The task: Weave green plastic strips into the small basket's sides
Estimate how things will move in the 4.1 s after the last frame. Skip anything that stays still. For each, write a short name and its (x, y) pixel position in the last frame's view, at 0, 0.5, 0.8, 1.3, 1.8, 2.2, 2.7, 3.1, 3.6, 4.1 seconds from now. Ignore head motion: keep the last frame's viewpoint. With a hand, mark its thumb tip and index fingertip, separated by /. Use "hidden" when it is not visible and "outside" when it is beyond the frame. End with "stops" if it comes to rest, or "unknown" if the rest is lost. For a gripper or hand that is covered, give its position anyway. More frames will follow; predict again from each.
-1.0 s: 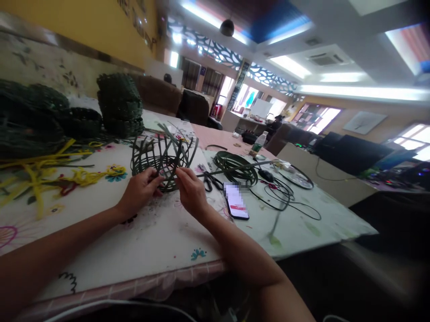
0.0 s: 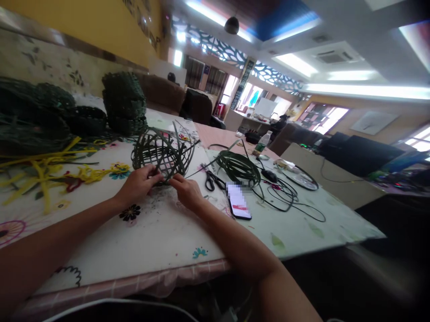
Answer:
small unfinished green woven basket: (163, 159) (164, 163) (163, 166) (163, 165) (167, 167) (165, 167) (163, 168) (167, 172) (165, 171) (164, 170)
long green plastic weaving strip: (234, 144) (235, 151) (241, 150) (237, 154) (234, 159) (232, 164) (232, 165) (231, 154) (234, 154) (225, 139)
left hand: (165, 176)/(160, 178) (163, 173)/(156, 176) (160, 167)/(152, 172) (157, 164)/(153, 158) (171, 181)/(170, 164) (171, 181)/(169, 164) (164, 173)/(165, 161) (162, 173)/(161, 164) (166, 176)/(163, 172) (164, 174)/(164, 177)
right hand: (178, 186)/(169, 186) (171, 187)/(164, 174) (170, 188)/(161, 169) (179, 178)/(167, 166) (173, 182)/(167, 175) (173, 182)/(169, 178) (168, 188)/(163, 187) (179, 184)/(178, 183) (178, 189)/(170, 188) (175, 180)/(170, 173)

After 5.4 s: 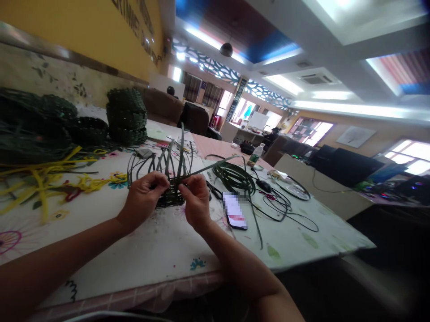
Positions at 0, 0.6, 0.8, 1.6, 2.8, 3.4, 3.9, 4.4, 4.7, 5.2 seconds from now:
long green plastic weaving strip: (235, 157) (238, 162) (283, 156) (231, 165) (233, 171) (239, 180) (245, 191) (250, 194) (250, 200) (248, 200)
left hand: (169, 183)/(167, 186) (173, 182)/(174, 179) (172, 180)/(173, 177) (170, 178)/(169, 175) (155, 170)/(157, 166) (165, 184)/(169, 172) (167, 184)/(167, 182) (165, 182)/(162, 184) (166, 185)/(163, 187) (168, 190)/(164, 191)
right hand: (179, 187)/(190, 186) (178, 184)/(181, 182) (180, 184)/(182, 184) (177, 186)/(172, 185) (162, 199)/(166, 179) (174, 193)/(174, 182) (181, 184)/(179, 184) (181, 184)/(180, 182) (179, 187)/(175, 182) (178, 187)/(173, 183)

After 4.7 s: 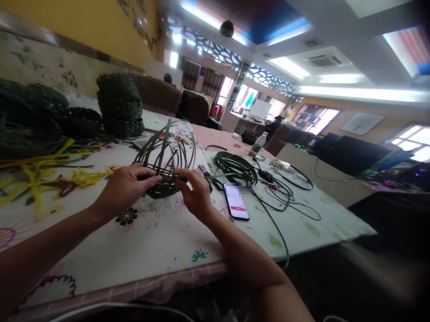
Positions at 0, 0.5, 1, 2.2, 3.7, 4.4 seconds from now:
small unfinished green woven basket: (165, 170) (165, 169) (162, 166) (164, 165) (177, 171) (166, 169)
long green plastic weaving strip: (253, 191) (251, 191) (238, 169) (236, 145) (252, 177) (245, 182)
left hand: (163, 178)/(160, 180) (166, 182)/(162, 184) (161, 175)/(153, 184) (160, 171)/(155, 181) (177, 195)/(172, 200) (163, 175)/(157, 177)
right hand: (178, 179)/(173, 174) (176, 179)/(171, 175) (178, 179)/(172, 178) (169, 185)/(165, 186) (171, 180)/(177, 193) (154, 206)/(160, 177)

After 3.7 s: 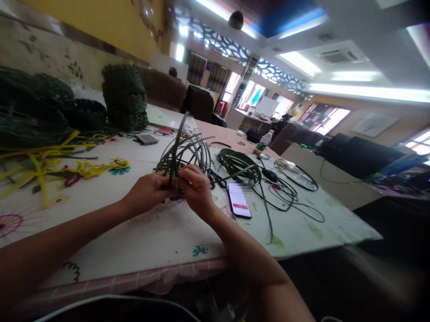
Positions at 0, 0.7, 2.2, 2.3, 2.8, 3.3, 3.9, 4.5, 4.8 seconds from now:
small unfinished green woven basket: (180, 165) (170, 164) (174, 154) (173, 155) (164, 155) (164, 158) (168, 162) stops
long green plastic weaving strip: (257, 174) (250, 180) (255, 179) (259, 171) (257, 192) (259, 197) (267, 195) (250, 178) (258, 173)
left hand: (179, 190)/(175, 195) (166, 169)/(160, 171) (167, 177)/(172, 167) (172, 181)/(180, 164) (166, 172)/(174, 153) (162, 172)/(165, 148) (167, 172)/(168, 172) (163, 168)/(166, 168) (165, 170)/(167, 171)
right hand: (174, 175)/(180, 187) (156, 200)/(163, 171) (176, 177)/(176, 162) (175, 178)/(172, 165) (166, 185)/(166, 168) (185, 168)/(181, 162) (182, 175)/(179, 175) (185, 172)/(182, 171) (186, 172)/(181, 169)

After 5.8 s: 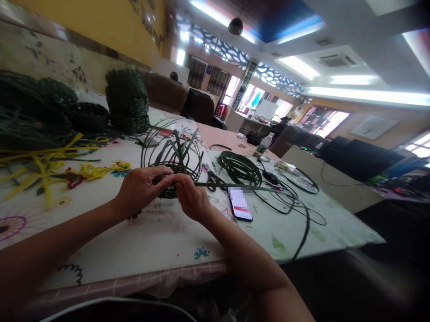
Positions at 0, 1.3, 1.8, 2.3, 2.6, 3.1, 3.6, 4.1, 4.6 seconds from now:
small unfinished green woven basket: (172, 166) (167, 166) (168, 168) (166, 166) (168, 166) (165, 164) (159, 163) (170, 167) (166, 166)
long green plastic weaving strip: (286, 192) (258, 175) (254, 181) (254, 169) (254, 177) (265, 152) (259, 141) (246, 186) (256, 204)
left hand: (175, 176)/(172, 178) (171, 178)/(163, 180) (174, 180)/(166, 183) (170, 172)/(164, 175) (172, 175)/(166, 177) (170, 169)/(162, 173) (166, 165)/(158, 170) (181, 184)/(177, 186) (163, 164)/(163, 176)
right hand: (179, 186)/(168, 180) (182, 182)/(179, 176) (184, 178)/(181, 169) (181, 174)/(190, 173) (176, 178)/(178, 175) (180, 176)/(185, 181) (187, 179)/(188, 189) (176, 178)/(174, 179) (168, 193)/(166, 184)

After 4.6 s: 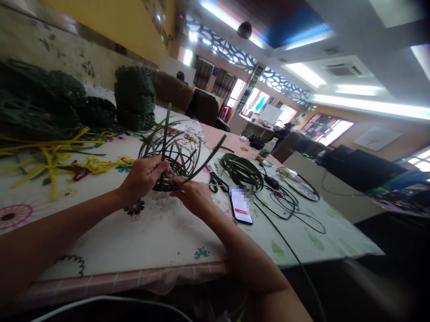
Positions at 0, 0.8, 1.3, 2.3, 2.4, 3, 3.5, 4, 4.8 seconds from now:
small unfinished green woven basket: (171, 165) (179, 160) (176, 159) (175, 163) (175, 163) (176, 161) (177, 158) (175, 164) (176, 167)
long green plastic weaving strip: (258, 207) (259, 205) (263, 202) (255, 202) (255, 202) (255, 206) (252, 205) (251, 209) (258, 197)
left hand: (169, 162)/(168, 174) (174, 178)/(177, 167) (172, 178)/(174, 169) (172, 175)/(170, 168) (171, 173)/(170, 166) (168, 166)/(170, 165) (178, 179)/(182, 167) (171, 172)/(176, 163) (172, 171)/(177, 168)
right hand: (171, 192)/(169, 182) (185, 181)/(183, 172) (177, 187)/(178, 168) (177, 186)/(177, 165) (177, 186)/(176, 164) (182, 179)/(174, 165) (178, 182)/(171, 175) (189, 172)/(188, 173) (190, 173)/(186, 175)

